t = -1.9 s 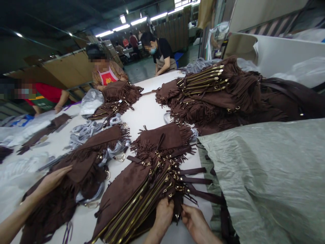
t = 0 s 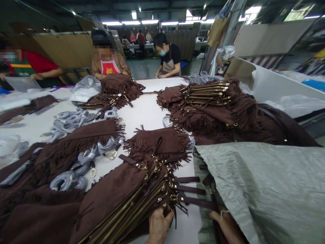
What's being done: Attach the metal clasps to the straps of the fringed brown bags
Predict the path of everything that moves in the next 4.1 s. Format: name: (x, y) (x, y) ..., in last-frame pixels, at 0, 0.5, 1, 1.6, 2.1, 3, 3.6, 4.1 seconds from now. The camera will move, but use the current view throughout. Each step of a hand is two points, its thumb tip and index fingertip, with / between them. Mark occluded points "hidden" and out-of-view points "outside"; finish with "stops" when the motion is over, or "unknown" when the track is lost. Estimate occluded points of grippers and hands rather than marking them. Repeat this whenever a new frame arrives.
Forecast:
brown strap with metal clasps: (216, 207) (202, 211) (189, 216) (184, 221) (182, 217) (178, 215) (180, 215) (188, 220)

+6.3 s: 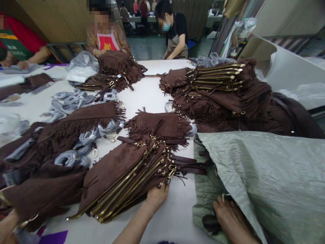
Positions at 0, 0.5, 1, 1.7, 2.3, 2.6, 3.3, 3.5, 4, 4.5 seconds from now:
brown strap with metal clasps: (211, 222) (183, 212) (191, 219) (184, 212) (180, 208) (183, 202) (181, 199) (181, 198) (196, 218) (198, 209)
right hand: (224, 211)/(217, 210) (179, 226)/(178, 229) (186, 190)/(188, 193) (178, 194)/(171, 187) (173, 193)/(169, 191) (178, 189)/(176, 189) (172, 184)/(169, 184) (172, 183)/(168, 180) (174, 183)/(171, 181) (172, 181)/(171, 181)

